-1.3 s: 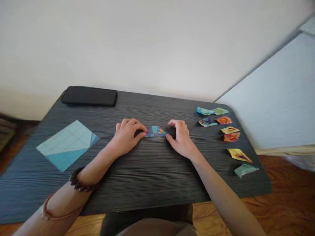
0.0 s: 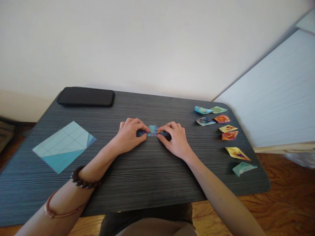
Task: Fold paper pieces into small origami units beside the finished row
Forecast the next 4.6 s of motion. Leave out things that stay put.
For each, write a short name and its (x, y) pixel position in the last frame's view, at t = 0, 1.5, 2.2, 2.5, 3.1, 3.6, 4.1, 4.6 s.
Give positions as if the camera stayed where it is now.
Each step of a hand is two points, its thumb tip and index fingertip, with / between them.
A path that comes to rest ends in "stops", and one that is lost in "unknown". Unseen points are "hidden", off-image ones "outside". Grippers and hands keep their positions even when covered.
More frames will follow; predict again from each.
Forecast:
left hand: (145, 134)/(149, 133) (148, 130)/(149, 130) (152, 135)/(154, 132) (149, 133)/(152, 132) stops

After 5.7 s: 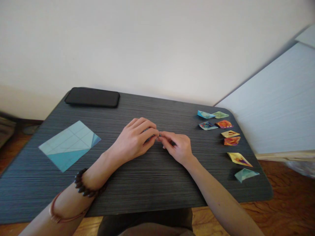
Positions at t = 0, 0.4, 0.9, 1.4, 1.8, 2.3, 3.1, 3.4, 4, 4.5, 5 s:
blue and purple patterned origami paper: (158, 136) (153, 134) (148, 136) (148, 137) (150, 137) (154, 125) (165, 136) (167, 136) (160, 136) stops
left hand: (155, 136)/(157, 136) (155, 137)/(157, 133) (155, 139)/(155, 139) (156, 138)/(157, 140) (155, 139)/(157, 138) (153, 133)/(152, 131) (156, 136)/(151, 132) (153, 133)/(152, 132) (153, 136)/(153, 134) (156, 134)/(156, 131) (154, 134)/(152, 133)
right hand: (161, 139)/(158, 135) (162, 140)/(158, 137) (162, 139)/(159, 140) (160, 140)/(159, 142) (161, 140)/(160, 140) (170, 131)/(168, 132) (161, 139)/(160, 135) (163, 138)/(162, 134) (164, 140)/(160, 138) (165, 137)/(163, 134) (164, 138)/(163, 134)

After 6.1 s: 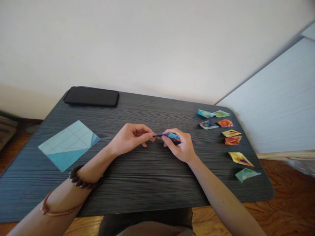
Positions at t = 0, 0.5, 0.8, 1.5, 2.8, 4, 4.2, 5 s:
blue and purple patterned origami paper: (168, 136) (168, 138) (167, 140) (164, 145) (166, 136) (164, 138) (161, 138) (158, 136)
left hand: (154, 135)/(155, 136) (154, 140)/(155, 140) (152, 145)/(155, 144) (150, 152)/(151, 154) (152, 136)/(152, 137) (154, 139)/(154, 137) (154, 139)/(152, 135) (152, 136)/(151, 135)
right hand: (164, 139)/(163, 135) (162, 142)/(162, 138) (162, 144)/(161, 141) (159, 150)/(156, 146) (161, 141)/(159, 135) stops

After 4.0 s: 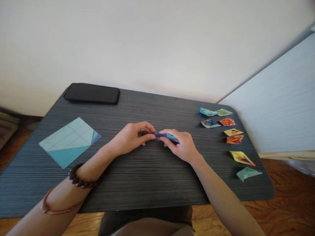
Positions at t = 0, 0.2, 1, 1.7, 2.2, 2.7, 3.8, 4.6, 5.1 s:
left hand: (156, 137)/(155, 135) (155, 137)/(153, 133) (154, 134)/(152, 133) (153, 134)/(152, 133) (154, 133)/(155, 136) (154, 131)/(154, 133) (153, 132)/(153, 136) (154, 131)/(154, 133) (154, 135)/(153, 137)

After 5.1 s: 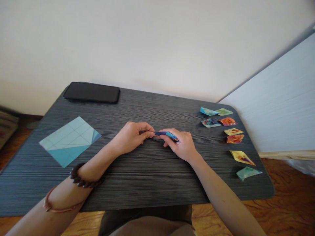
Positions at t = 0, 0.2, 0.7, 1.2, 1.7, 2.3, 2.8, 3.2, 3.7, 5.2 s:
blue and purple patterned origami paper: (166, 134) (165, 134) (164, 129) (161, 122) (159, 125) (158, 127) (157, 135) stops
left hand: (154, 134)/(154, 136) (153, 134)/(153, 137) (152, 132)/(152, 136) (152, 123)/(153, 117) (154, 125)/(154, 118) (153, 123)/(152, 120) (158, 131)/(158, 123) (154, 128)/(157, 122) (152, 131)/(156, 124) (153, 136)/(160, 125)
right hand: (162, 139)/(159, 133) (161, 139)/(158, 133) (165, 134)/(164, 127) (169, 127)/(170, 119) (166, 130)/(166, 124) (160, 137)/(162, 125) (158, 141)/(159, 127) (164, 135)/(164, 131) (162, 134)/(164, 138) (167, 135)/(158, 131)

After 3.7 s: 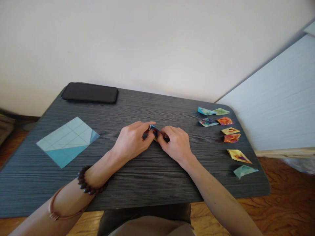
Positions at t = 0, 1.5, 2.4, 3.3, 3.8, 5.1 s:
left hand: (150, 130)/(154, 124) (151, 136)/(159, 125) (153, 131)/(155, 124) (156, 133)/(155, 128) stops
right hand: (160, 134)/(162, 138) (165, 134)/(157, 130) (161, 135)/(159, 127) (160, 135)/(158, 131) (160, 134)/(157, 133) (160, 132)/(160, 134)

